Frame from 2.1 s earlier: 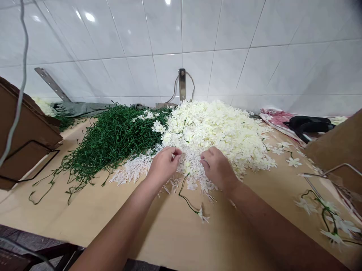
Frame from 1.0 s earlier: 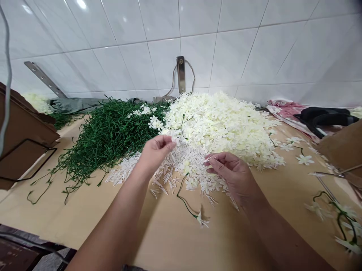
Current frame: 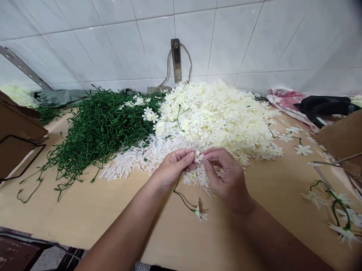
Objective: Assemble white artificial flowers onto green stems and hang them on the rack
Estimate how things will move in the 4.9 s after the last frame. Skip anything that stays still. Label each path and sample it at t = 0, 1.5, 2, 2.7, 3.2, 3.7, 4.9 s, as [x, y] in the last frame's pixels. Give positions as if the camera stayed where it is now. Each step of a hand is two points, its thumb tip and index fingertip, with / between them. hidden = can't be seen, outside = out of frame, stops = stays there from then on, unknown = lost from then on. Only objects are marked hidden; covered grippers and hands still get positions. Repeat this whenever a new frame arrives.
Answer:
green stem with white flowers: [182, 197] [182, 197] [174, 196] [168, 194] [173, 190] stops
white flower petal piece: [199, 157] [210, 159] [201, 163] stops
left hand: [199, 155]/[198, 155] [190, 164]/[189, 168] [183, 169]/[183, 171] [195, 164]/[194, 167] [197, 161]/[193, 166] stops
right hand: [206, 162]/[205, 163] [208, 156]/[212, 159] [201, 163]/[202, 161] [200, 163]/[205, 166] [201, 165]/[206, 168] [200, 164]/[204, 166] [201, 164]/[204, 165]

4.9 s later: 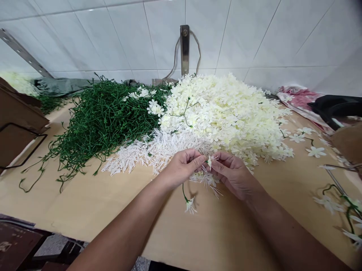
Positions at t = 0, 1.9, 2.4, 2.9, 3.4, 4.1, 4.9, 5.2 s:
green stem with white flowers: [184, 190] hidden hidden hidden [360, 178] stops
branched green stem: [185, 114] [185, 114] [188, 104] [193, 137] [201, 125] [198, 136] [195, 148] [198, 150]
left hand: [209, 158]/[203, 166] [173, 136]/[176, 139] [169, 137]/[173, 140] [182, 142]/[182, 127] [198, 153]/[199, 155] [193, 149]/[195, 135] [194, 149]/[191, 145] [203, 157]/[195, 148]
right hand: [211, 162]/[213, 163] [272, 146]/[267, 146] [195, 104]/[194, 110] [211, 118]/[218, 132] [217, 124]/[224, 139] [214, 136]/[220, 150] [214, 150]/[225, 161] [218, 149]/[228, 161]

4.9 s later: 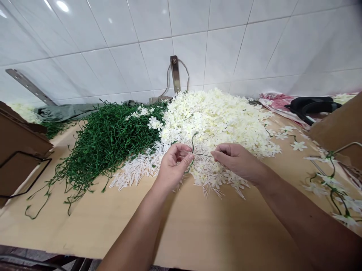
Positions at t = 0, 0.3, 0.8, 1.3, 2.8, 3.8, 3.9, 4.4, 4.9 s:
branched green stem: [194, 154] [197, 155] [199, 161] [202, 201] [195, 216] stops
white flower petal piece: hidden hidden hidden hidden [196, 171] [220, 176] [219, 176] [218, 178] [229, 175]
left hand: [194, 155]/[190, 152] [202, 160]/[195, 154] [201, 168]/[201, 162] [218, 187]/[216, 190] [195, 176]/[197, 171] [226, 173]/[218, 174] [228, 176]/[219, 175] [227, 178]/[219, 177] [202, 186]/[203, 186]
right hand: [211, 153]/[221, 162] [214, 153]/[224, 161] [213, 156]/[225, 165] [217, 178]/[226, 186] [223, 176]/[221, 177] [224, 176]/[225, 181] [224, 176]/[225, 182] [224, 179]/[225, 184] [228, 176]/[231, 178]

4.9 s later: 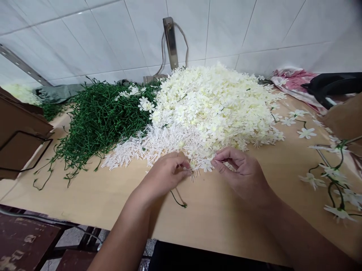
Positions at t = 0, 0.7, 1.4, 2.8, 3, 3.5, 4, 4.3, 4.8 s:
branched green stem: [174, 197] [175, 187] [179, 189] [186, 193] [186, 194] [188, 194] [191, 191] [192, 190] [191, 193]
white flower petal piece: [214, 161] [204, 165] [202, 164] [201, 166] [201, 168] [206, 165] [205, 166] [204, 170] [203, 174]
left hand: [188, 171]/[189, 170] [178, 162]/[182, 163] [188, 160]/[190, 165] [196, 165]/[197, 171] [197, 166]/[197, 171] [199, 165]/[202, 174] [199, 166]/[196, 178] [199, 168]/[197, 179] [200, 172]/[196, 183]
right hand: [213, 162]/[216, 164] [205, 169]/[205, 171] [203, 166]/[205, 168] [201, 167]/[202, 170] [201, 166]/[204, 171] [203, 165]/[206, 166] [203, 167]/[206, 170] [202, 169]/[205, 174] [199, 173]/[207, 176]

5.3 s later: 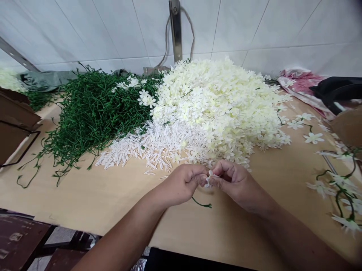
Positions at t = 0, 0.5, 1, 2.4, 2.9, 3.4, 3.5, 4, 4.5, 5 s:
branched green stem: [196, 200] [194, 201] [199, 199] [137, 162] [151, 178] [173, 187] stops
white flower petal piece: [209, 179] [210, 175] [211, 180] [118, 128] [160, 154] [197, 176] stops
white plastic stamen: hidden hidden hidden hidden [190, 148] [213, 144] [214, 145] [209, 152] [196, 154] [195, 151]
left hand: [209, 176]/[203, 188] [208, 171]/[204, 186] [214, 174]/[205, 188] [130, 130]/[137, 139] [160, 138]/[165, 150] [180, 156]/[182, 166] [175, 153]/[179, 155] [184, 156]/[181, 158] [177, 148]/[176, 153] [184, 155]/[184, 150]
right hand: [205, 182]/[216, 181] [210, 174]/[212, 174] [209, 178]/[215, 180] [165, 168]/[161, 167] [189, 149]/[190, 151] [209, 149]/[212, 148] [209, 150]/[213, 150] [204, 154]/[208, 153] [197, 157]/[195, 159] [200, 154]/[196, 156]

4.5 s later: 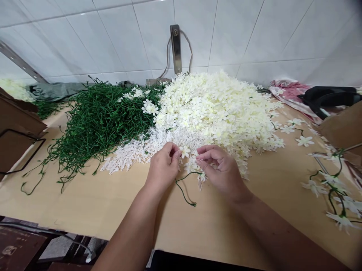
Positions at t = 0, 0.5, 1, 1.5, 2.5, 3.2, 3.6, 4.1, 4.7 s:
branched green stem: [180, 187] [180, 187] [180, 187] [180, 187] [186, 197] [189, 164] [192, 174] [191, 180] [188, 187]
white flower petal piece: [203, 176] [203, 176] [203, 176] [203, 176] [206, 182] [215, 173] [208, 178] [208, 181] [208, 191]
white flower petal piece: [185, 151] [190, 154] [193, 156] [194, 158] [214, 157] [206, 161] [204, 161] [203, 161] [199, 166]
left hand: [180, 152]/[179, 156] [187, 158]/[186, 154] [188, 159]/[188, 157] [187, 158]/[188, 157] [193, 212]/[192, 202] [186, 160]/[187, 161] [194, 163]/[193, 164] [198, 162]/[195, 163] [197, 164]/[196, 168]
right hand: [199, 160]/[197, 162] [202, 157]/[198, 158] [200, 159]/[196, 162] [201, 159]/[199, 163] [213, 154]/[216, 155] [207, 160]/[211, 161] [205, 161]/[206, 157] [205, 161]/[210, 160] [202, 166]/[207, 167]

